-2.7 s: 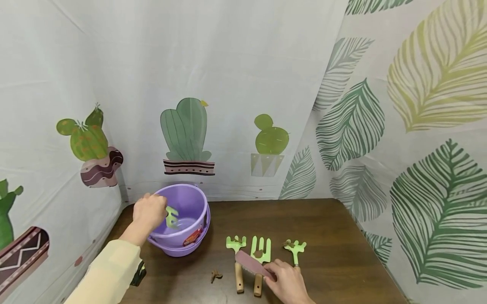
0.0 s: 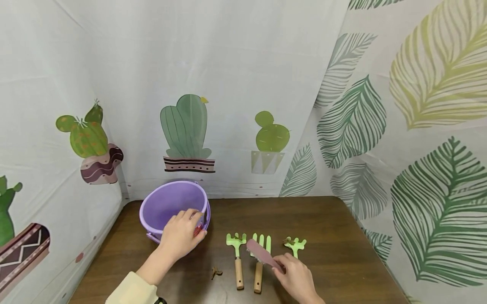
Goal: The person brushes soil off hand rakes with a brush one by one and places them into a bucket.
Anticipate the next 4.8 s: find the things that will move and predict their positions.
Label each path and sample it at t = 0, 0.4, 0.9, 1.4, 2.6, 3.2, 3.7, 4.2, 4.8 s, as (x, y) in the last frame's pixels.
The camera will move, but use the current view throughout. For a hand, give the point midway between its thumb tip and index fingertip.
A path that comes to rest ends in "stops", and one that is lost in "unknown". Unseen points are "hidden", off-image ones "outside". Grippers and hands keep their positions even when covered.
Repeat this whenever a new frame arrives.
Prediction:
left hand: (205, 224) (215, 234) (225, 253) (232, 263) (244, 268) (239, 270) (237, 270) (236, 265) (236, 262)

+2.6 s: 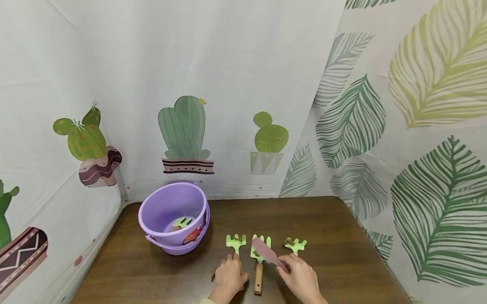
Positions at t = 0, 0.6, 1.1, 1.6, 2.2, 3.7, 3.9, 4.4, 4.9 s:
pink cleaning brush: (269, 254) (270, 254) (271, 255) (272, 256) (272, 256) (269, 253) (265, 252) (249, 253) (245, 253)
green hand rake with wooden handle: (237, 254) (239, 257) (238, 257) (238, 256) (238, 256) (227, 251) (225, 253) (222, 256) (221, 259)
left hand: (243, 270) (239, 272) (237, 272) (236, 267) (236, 264) (219, 261) (217, 262) (214, 266) (213, 269)
right hand: (280, 267) (281, 267) (282, 268) (282, 268) (283, 269) (280, 265) (275, 263) (259, 260) (256, 259)

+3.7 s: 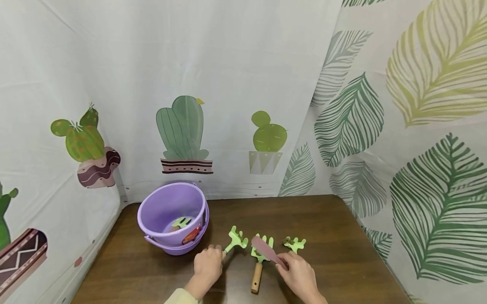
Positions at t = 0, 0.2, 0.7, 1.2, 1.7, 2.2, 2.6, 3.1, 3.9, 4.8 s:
pink cleaning brush: (269, 253) (264, 251) (248, 252) (245, 253) (254, 242) (241, 257) (244, 255) (246, 253) (251, 249) (244, 253)
green hand rake with wooden handle: (226, 251) (224, 252) (221, 255) (220, 258) (219, 261) (222, 263) (223, 263) (223, 263) (218, 266) (222, 266)
left hand: (219, 261) (216, 262) (213, 266) (212, 268) (211, 273) (214, 274) (215, 275) (216, 275) (210, 279) (216, 281)
right hand: (279, 264) (275, 263) (258, 259) (255, 258) (264, 249) (253, 261) (255, 261) (257, 258) (261, 256) (257, 256)

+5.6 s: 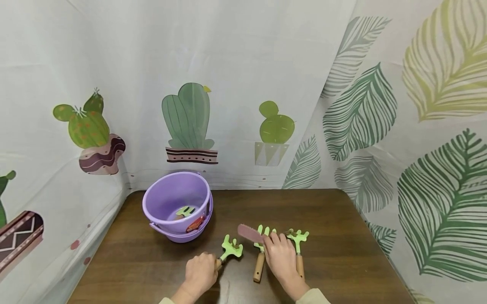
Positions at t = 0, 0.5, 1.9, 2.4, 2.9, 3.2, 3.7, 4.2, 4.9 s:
pink cleaning brush: (256, 236) (244, 249) (249, 239) (250, 235) (253, 232) (243, 246) (248, 240) (248, 242) (248, 246)
right hand: (266, 240) (256, 252) (260, 242) (261, 241) (262, 239) (254, 249) (259, 242) (259, 246) (258, 246)

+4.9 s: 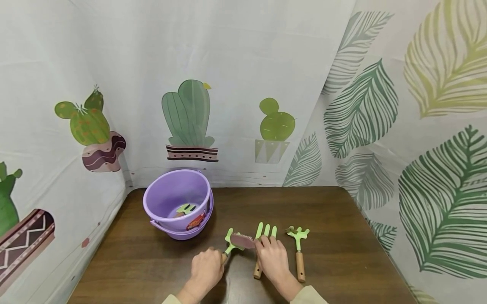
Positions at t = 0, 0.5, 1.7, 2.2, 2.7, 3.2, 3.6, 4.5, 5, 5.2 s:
pink cleaning brush: (249, 243) (250, 239) (258, 229) (260, 228) (261, 229) (262, 230) (262, 230) (260, 230) (249, 236) (247, 237)
right hand: (259, 244) (261, 239) (268, 235) (271, 235) (273, 237) (273, 238) (273, 238) (270, 238) (259, 242) (256, 243)

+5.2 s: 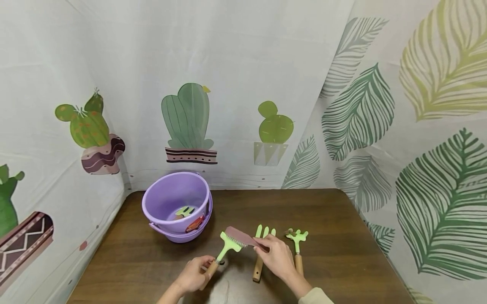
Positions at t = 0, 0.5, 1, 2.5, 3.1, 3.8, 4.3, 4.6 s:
pink cleaning brush: (246, 239) (246, 239) (248, 238) (250, 240) (244, 238) (253, 239) (255, 239) (258, 239)
left hand: (215, 271) (213, 271) (212, 272) (211, 273) (212, 272) (208, 272) (207, 270) (205, 267)
right hand: (256, 245) (256, 245) (257, 244) (259, 245) (254, 246) (263, 245) (265, 245) (267, 246)

